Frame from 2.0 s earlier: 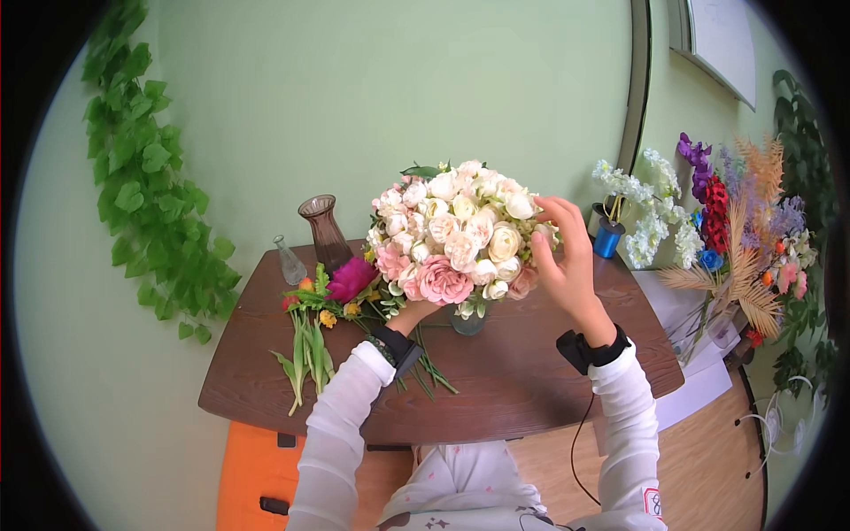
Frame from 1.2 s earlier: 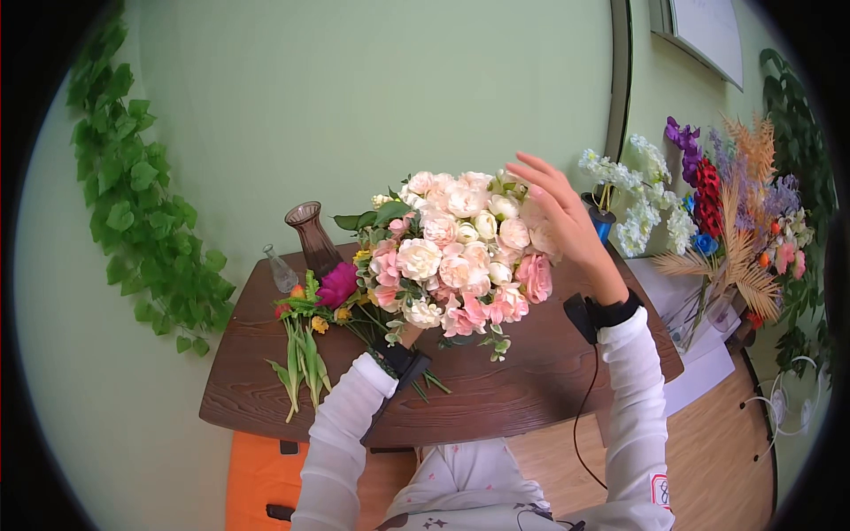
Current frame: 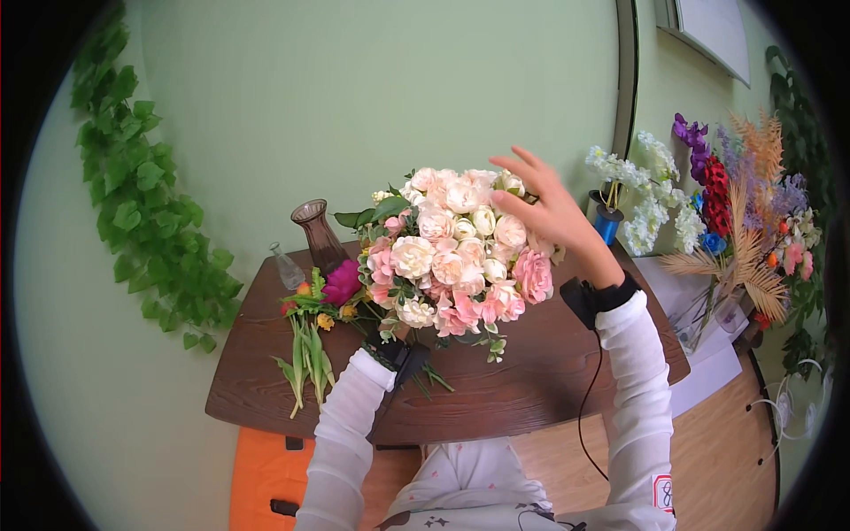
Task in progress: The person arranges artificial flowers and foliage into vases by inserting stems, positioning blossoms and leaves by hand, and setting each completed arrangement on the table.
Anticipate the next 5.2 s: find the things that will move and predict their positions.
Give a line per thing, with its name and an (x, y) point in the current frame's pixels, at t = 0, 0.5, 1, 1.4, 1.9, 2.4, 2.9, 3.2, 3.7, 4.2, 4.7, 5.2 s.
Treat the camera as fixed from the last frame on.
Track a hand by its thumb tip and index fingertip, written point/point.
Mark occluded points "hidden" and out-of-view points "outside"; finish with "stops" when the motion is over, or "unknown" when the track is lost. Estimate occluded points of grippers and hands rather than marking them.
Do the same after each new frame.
right hand: (501, 194)/(502, 161) (492, 210)/(499, 186) (542, 173)/(519, 164) (520, 192)/(508, 176) (506, 226)/(505, 203) (554, 182)/(531, 164) (513, 178)/(495, 175) (487, 169)/(478, 159) (476, 190)/(467, 187) (480, 182)/(471, 179) (448, 208)/(441, 200) (462, 205)/(448, 189)

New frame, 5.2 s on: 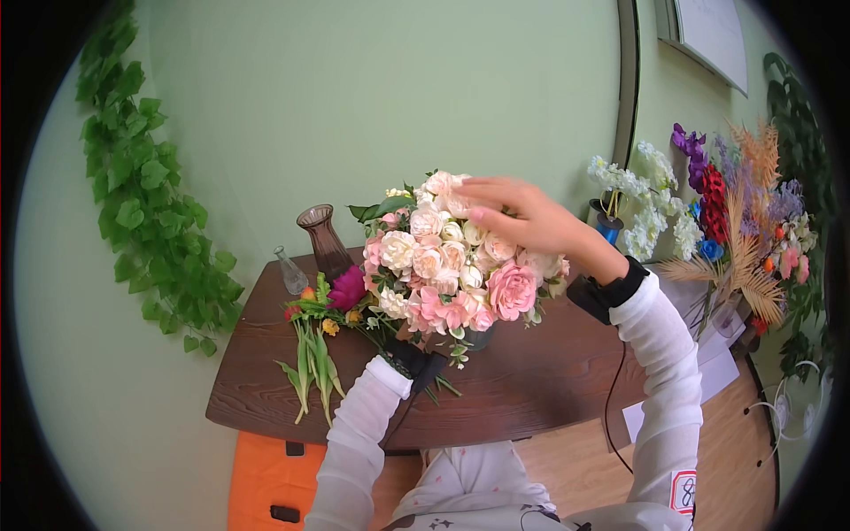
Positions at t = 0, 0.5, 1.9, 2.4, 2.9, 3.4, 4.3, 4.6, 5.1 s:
right hand: (479, 212)/(464, 196) (517, 229)/(513, 213) (489, 292)/(496, 263) (484, 291)/(500, 256) (524, 287)/(560, 252) (551, 257)/(560, 235) (581, 267)/(569, 267) (576, 292)/(565, 296) (482, 308)/(483, 296)

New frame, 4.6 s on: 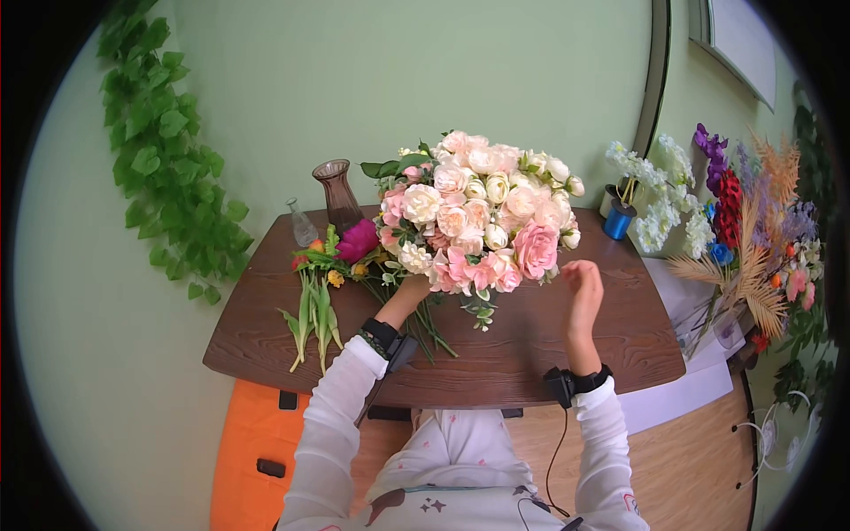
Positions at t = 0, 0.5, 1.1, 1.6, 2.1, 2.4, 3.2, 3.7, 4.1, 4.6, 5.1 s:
pink and white rose bouquet in a glass vase: (477, 218) (478, 217) (477, 213) (463, 207) stops
left hand: (432, 279)/(433, 267) (452, 286)/(451, 265) (454, 281)/(452, 261) (441, 259)/(436, 250) (448, 277)/(447, 259) (437, 258)/(445, 249) (353, 225)/(355, 215) (399, 208)/(385, 168) (420, 214)/(392, 155) (411, 222)/(411, 169) (395, 225)/(401, 171)
right hand: (582, 265)/(570, 268) (487, 272)/(490, 260) (478, 263)/(485, 245) (478, 267)/(495, 244) (474, 267)/(484, 244) (475, 268)/(492, 248) (461, 279)/(485, 248) (473, 278)/(482, 253) (582, 226)/(600, 206) (523, 230)/(514, 187) (540, 222)/(528, 188)

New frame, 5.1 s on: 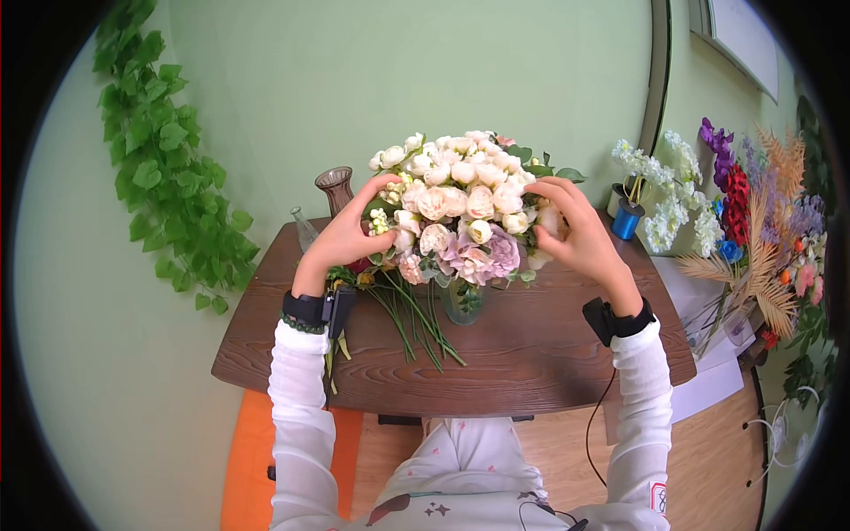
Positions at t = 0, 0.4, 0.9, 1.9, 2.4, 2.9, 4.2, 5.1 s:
left hand: (396, 235)/(400, 179) (431, 267)/(436, 211) (435, 264)/(438, 235) (419, 210)/(409, 176) (381, 176)/(389, 163) (382, 146)/(399, 145) (414, 213)/(420, 181) (406, 211)/(412, 192)
right hand: (545, 229)/(532, 193) (511, 270)/(477, 220) (506, 245)/(502, 226) (524, 196)/(507, 166) (557, 154)/(535, 156) (605, 156)/(577, 155) (597, 231)/(591, 208) (576, 259)/(571, 243)

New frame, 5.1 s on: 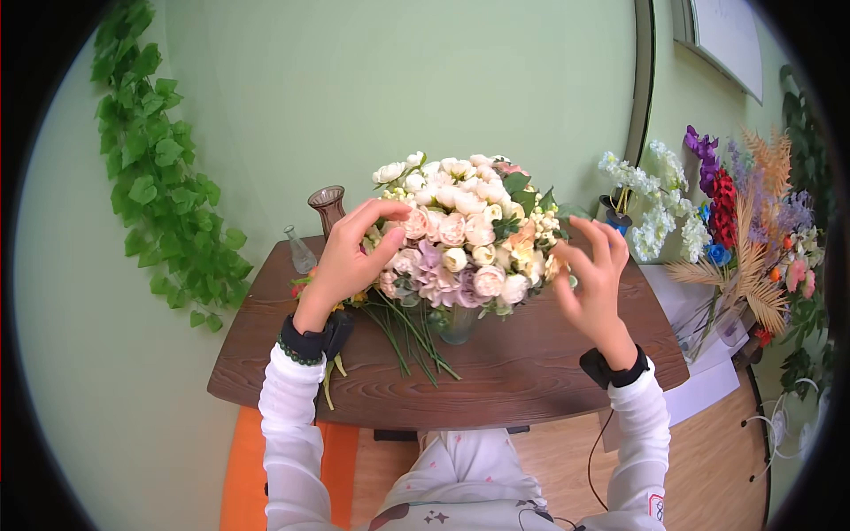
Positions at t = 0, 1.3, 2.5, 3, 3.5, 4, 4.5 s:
pink and white rose bouquet in a glass vase: (467, 238) (468, 239) (467, 241) (464, 241) (464, 241) (470, 238) (511, 194)
left hand: (401, 231)/(406, 212) (436, 191)/(435, 176) (447, 179)/(452, 168) (383, 160)/(397, 150) (370, 296)/(356, 261) (458, 309)/(452, 286) (464, 302)/(454, 291)
right hand: (564, 272)/(559, 257) (494, 187)/(494, 179) (479, 184)/(471, 173) (558, 151)/(535, 144) (573, 269)/(563, 266) (459, 311)/(467, 278) (484, 253)/(501, 232)

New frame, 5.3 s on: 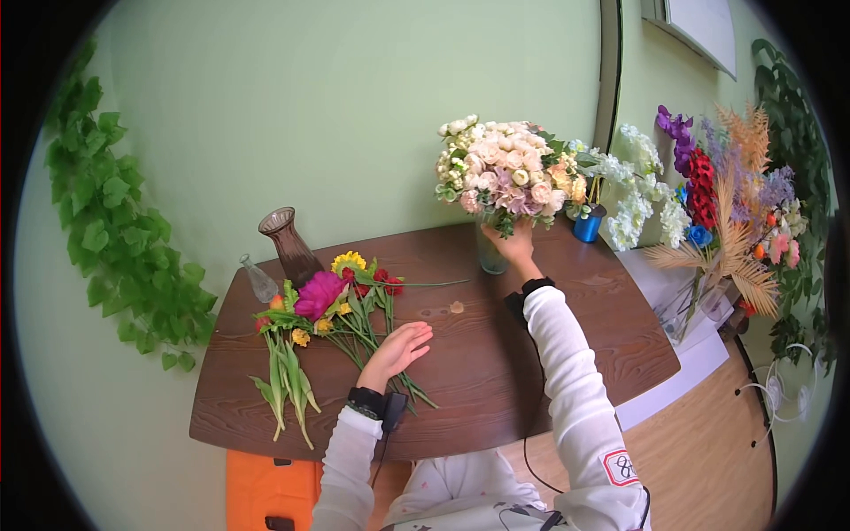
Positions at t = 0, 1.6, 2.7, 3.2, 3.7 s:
pink and white rose bouquet in a glass vase: (507, 177) (515, 197) (489, 203) (481, 205) (481, 205)
right hand: (483, 229)/(515, 209) (526, 239)/(508, 231) (481, 257)/(496, 241) (485, 251)/(491, 248) (545, 243)/(576, 219)

